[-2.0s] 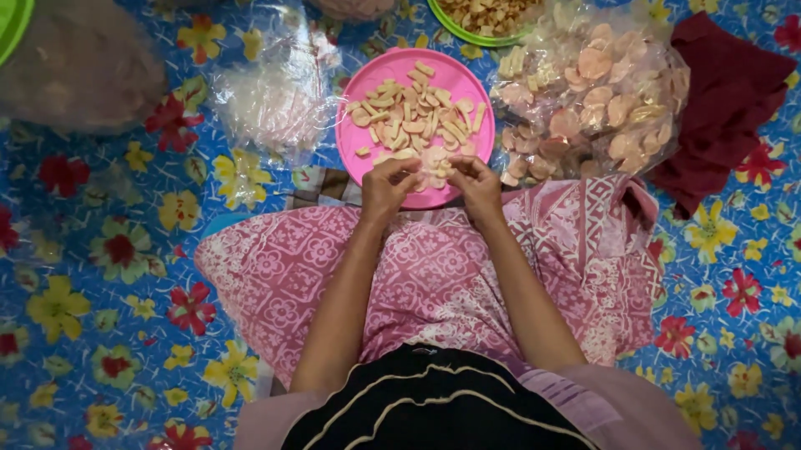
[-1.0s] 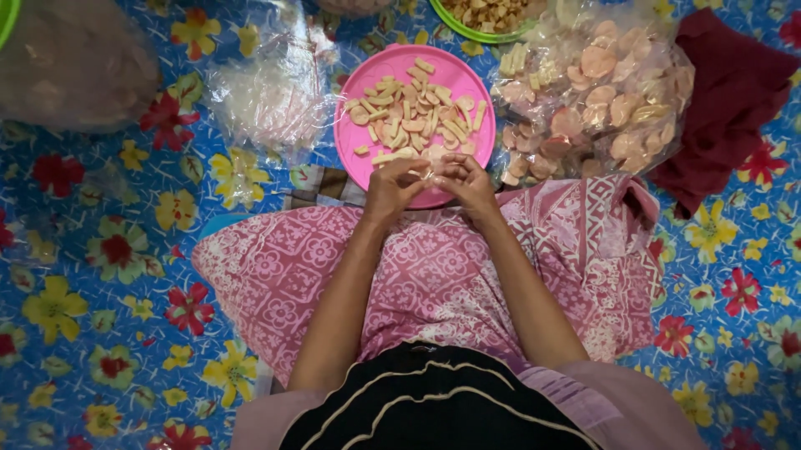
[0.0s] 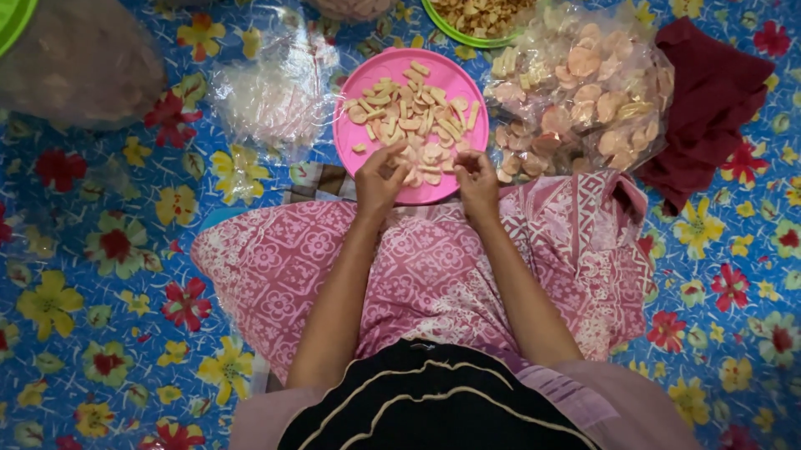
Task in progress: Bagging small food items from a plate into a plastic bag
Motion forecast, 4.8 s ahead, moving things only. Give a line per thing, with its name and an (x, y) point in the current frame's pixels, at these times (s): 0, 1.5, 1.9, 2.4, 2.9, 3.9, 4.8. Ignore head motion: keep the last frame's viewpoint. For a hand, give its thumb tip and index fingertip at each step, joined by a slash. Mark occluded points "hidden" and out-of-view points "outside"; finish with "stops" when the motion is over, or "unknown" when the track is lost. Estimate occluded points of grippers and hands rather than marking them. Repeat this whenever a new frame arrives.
left hand: (411, 167)/(407, 143) (422, 177)/(418, 140) (429, 178)/(422, 145) (430, 178)/(427, 145) (410, 169)/(407, 137) (418, 166)/(415, 144) (422, 175)/(418, 146)
right hand: (455, 169)/(458, 155) (433, 168)/(435, 160) (430, 176)/(434, 163) (435, 171)/(433, 165) (436, 183)/(439, 171) (438, 166)/(442, 160) (433, 173)/(440, 160)

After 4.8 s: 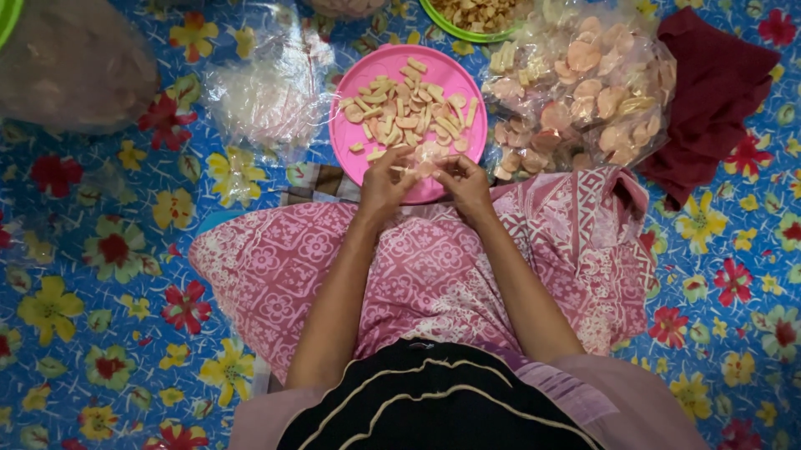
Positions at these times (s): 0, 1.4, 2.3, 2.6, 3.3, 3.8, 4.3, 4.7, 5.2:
small clear plastic bag of crackers: (425, 161) (424, 158) (423, 165) (424, 162) (421, 152) (419, 151) (389, 174) (389, 174) (411, 156)
left hand: (419, 176)/(414, 147) (427, 171)/(421, 154) (413, 168)/(412, 173) (403, 153)/(408, 160) (407, 155)/(407, 151) (411, 160)/(411, 153) (343, 146)/(345, 130) (353, 147)/(355, 135) (432, 142)/(420, 129)
right hand: (430, 174)/(437, 160) (426, 172)/(432, 156) (425, 181)/(428, 179) (435, 178)/(433, 174) outside (556, 84)/(555, 76) (443, 166)/(439, 157) (458, 163)/(455, 151) (469, 158)/(476, 142)

